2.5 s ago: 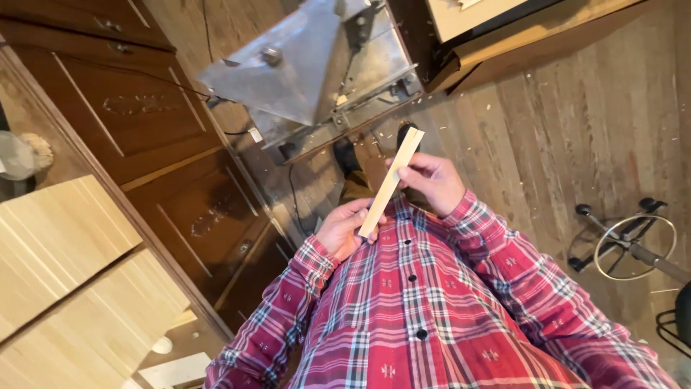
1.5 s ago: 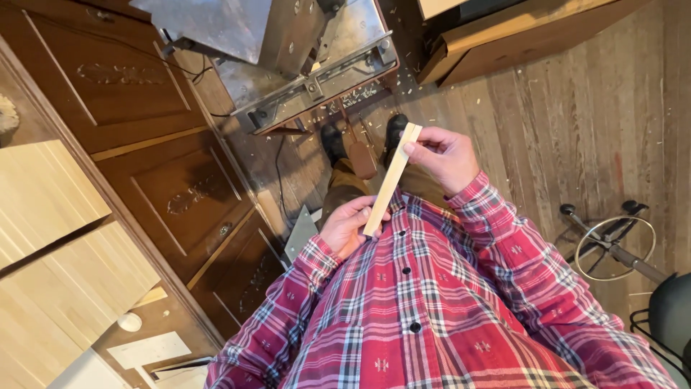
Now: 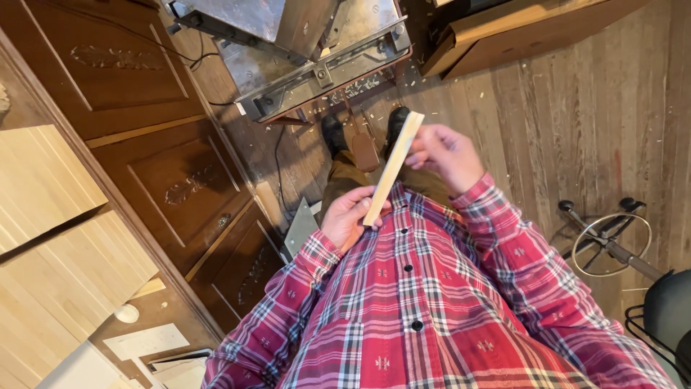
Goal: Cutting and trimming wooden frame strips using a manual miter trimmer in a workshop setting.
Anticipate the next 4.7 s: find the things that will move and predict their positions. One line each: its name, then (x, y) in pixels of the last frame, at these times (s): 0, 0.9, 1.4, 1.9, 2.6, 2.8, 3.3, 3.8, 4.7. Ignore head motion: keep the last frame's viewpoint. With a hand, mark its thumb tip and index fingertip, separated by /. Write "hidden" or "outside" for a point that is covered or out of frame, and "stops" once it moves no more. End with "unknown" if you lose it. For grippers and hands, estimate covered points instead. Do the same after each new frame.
short mitered wooden strip: (391, 170) (399, 143) (399, 141) (400, 135) (412, 123) (386, 101) (397, 96) (409, 85) (409, 85)
short mitered wooden strip: (397, 172) (402, 147) (402, 145) (403, 139) (451, 116) (502, 86) outside outside outside
left hand: (367, 201)/(380, 190) (354, 175)/(349, 156) (353, 169)/(351, 151) (355, 163)/(353, 143) (375, 149)/(381, 140) (358, 134)/(370, 130) (385, 134)/(391, 127) (397, 120)/(403, 114) (395, 116)/(400, 111)
right hand: (428, 134)/(413, 134) (405, 150)/(398, 129) (405, 147)/(398, 128) (407, 143)/(401, 124) (439, 118)/(439, 115) (519, 67)/(509, 68) outside outside outside

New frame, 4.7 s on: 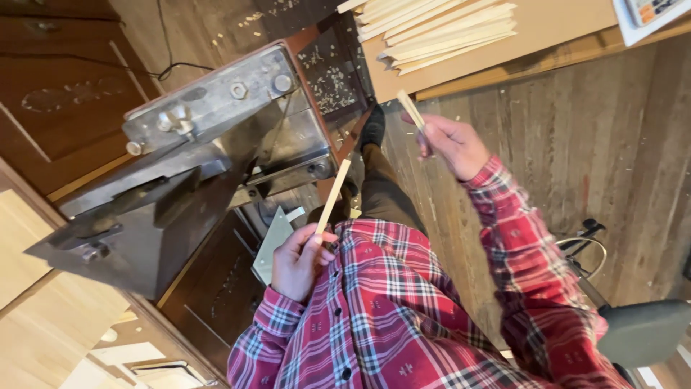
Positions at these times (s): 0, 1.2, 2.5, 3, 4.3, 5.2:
short mitered wooden strip: (333, 200) (323, 217) (316, 267) (310, 282) (305, 289) (282, 305)
short mitered wooden strip: (413, 115) (410, 201) (384, 241) (338, 269) (347, 290) (369, 299)
left hand: (316, 236)/(324, 225) (299, 249)/(306, 235) (299, 287)/(291, 287) (323, 283)/(311, 271) (315, 289)/(316, 280) (318, 311)/(310, 302)
right hand: (429, 126)/(411, 114) (409, 212)/(408, 190) (367, 257)/(367, 236) (325, 284)/(323, 266) (346, 296)/(331, 278) (347, 310)/(336, 302)

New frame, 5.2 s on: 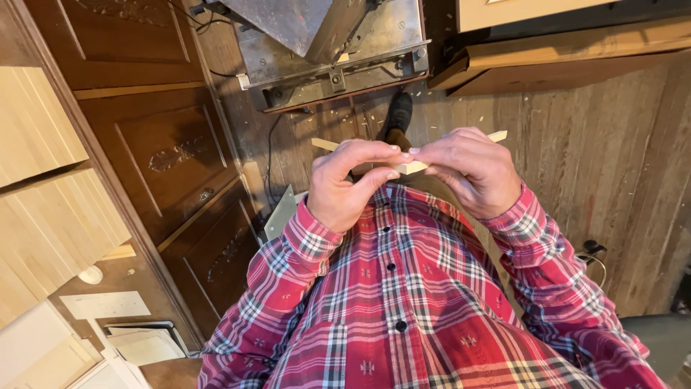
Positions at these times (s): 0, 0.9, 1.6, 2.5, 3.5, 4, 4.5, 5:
short mitered wooden strip: (356, 156) (354, 154) (354, 158) (395, 176) (423, 135) (422, 127) (421, 127) (424, 113)
short mitered wooden strip: (453, 152) (453, 152) (447, 152) (530, 32) outside outside outside outside
left hand: (392, 170)/(392, 148) (396, 171)/(394, 155) (395, 168)/(397, 154) (394, 171)/(397, 161) (421, 142)/(421, 130) (417, 132)/(417, 120) (419, 128)/(423, 112) (422, 115)/(425, 101)
right hand: (421, 173)/(417, 155) (424, 172)/(419, 154) (425, 168)/(418, 151) (559, 17)/(555, 30) (542, 1)/(539, 16) outside/(544, 25) (535, 20)/(528, 38) (504, 38)/(503, 50)

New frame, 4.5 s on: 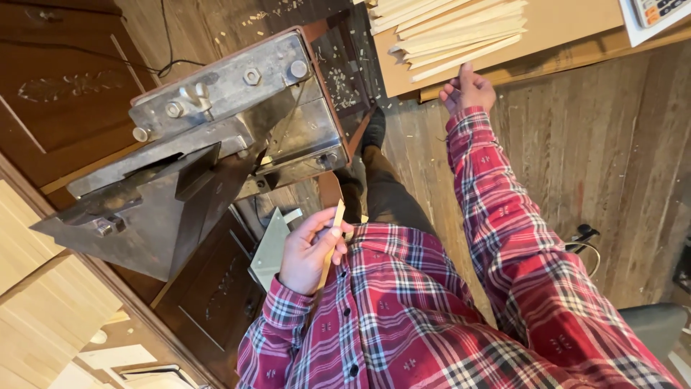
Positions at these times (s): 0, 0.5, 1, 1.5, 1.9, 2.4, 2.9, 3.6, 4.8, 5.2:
short mitered wooden strip: (331, 240) (332, 228) (405, 135) outside outside stops
short mitered wooden strip: (466, 58) (454, 35) stops
long mitered wooden strip: hidden hidden hidden hidden hidden outside (565, 92) outside outside outside
left hand: (335, 232)/(340, 210) (335, 221)/(340, 201) (376, 168)/(358, 130) (353, 201)/(340, 165) (350, 211)/(337, 178) (367, 232)/(352, 204) (496, 253)/(482, 230) (621, 221)/(598, 199) (387, 75)/(363, 43) (393, 74)/(369, 40)
right hand: (468, 62)/(466, 76) (433, 91)/(436, 100) (405, 165)/(407, 155) (549, 21)/(561, 10) outside outside (560, 133)/(549, 131) (574, 10)/(562, 19) (459, 36)/outside (458, 34)/outside

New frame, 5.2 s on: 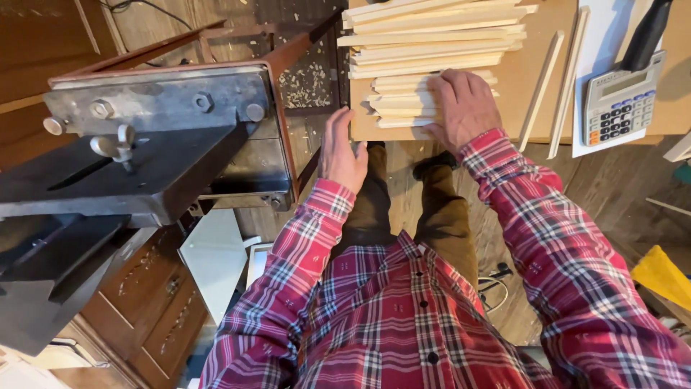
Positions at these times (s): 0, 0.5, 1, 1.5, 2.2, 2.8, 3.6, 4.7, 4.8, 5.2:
bundle of long wooden strips: (435, 32) (449, 29) (453, 26) (458, 25) (441, 42) (438, 50) (511, 214) (414, 273) (409, 271) (417, 277)
small bunch of wooden strips: hidden hidden hidden hidden hidden hidden hidden (475, 260) (494, 265) (488, 263)
left hand: (363, 143)/(349, 110) (417, 55)/(440, 10) (419, 51)/outside (423, 48)/outside (414, 61)/(435, 26) (423, 52)/(435, 34) (527, 259)/(528, 220) (433, 307)/(439, 276) (428, 306)/(432, 276) (432, 316)/(442, 280)
right hand: (427, 130)/(432, 81) (434, 135)/(438, 86) (427, 197)/(447, 171) (419, 210)/(430, 195) (423, 211)/(430, 200) (462, 213)/(466, 199) (530, 227)/(534, 213) (466, 268)/(461, 263) (481, 266)/(474, 262) (444, 277)/(440, 260)

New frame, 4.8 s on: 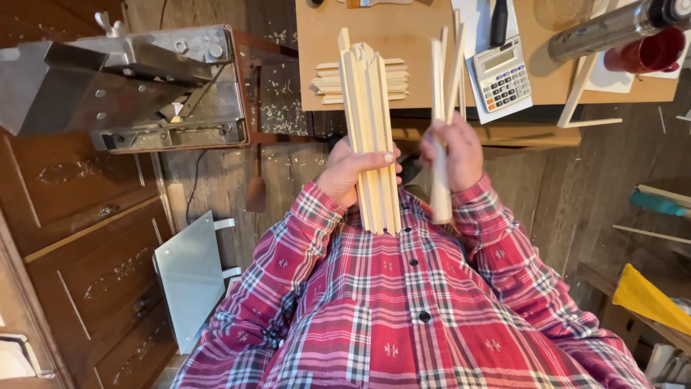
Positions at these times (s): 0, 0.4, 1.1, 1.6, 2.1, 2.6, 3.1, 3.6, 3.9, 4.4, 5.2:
bundle of long wooden strips: (370, 135) (377, 133) (392, 142) (390, 140) (390, 138) (389, 137) (374, 128) (398, 137) (395, 139) (389, 140) (388, 141)
small bunch of wooden strips: (443, 124) (436, 117) (451, 127) (494, 110) (447, 133) (471, 120) (512, 115) (457, 125) (460, 134) (500, 127) (488, 125)
left hand: (389, 156)/(392, 143) (392, 157)/(400, 138) (413, 168)/(410, 140) (407, 164)/(404, 149) (407, 162)/(410, 144) (409, 158)/(411, 147) (396, 150)/(394, 135) (415, 163)/(414, 146) (413, 164)/(412, 148) (405, 164)/(407, 142) (403, 163)/(409, 139)
right hand: (432, 125)/(427, 130) (401, 136)/(398, 134) (410, 143)/(413, 144) (467, 108)/(465, 107) (415, 142)/(417, 141) (456, 117)/(452, 116) (496, 95)/(490, 100) (439, 127)/(439, 125) (437, 134)/(438, 131) (476, 118)/(477, 118) (477, 114)/(466, 110)

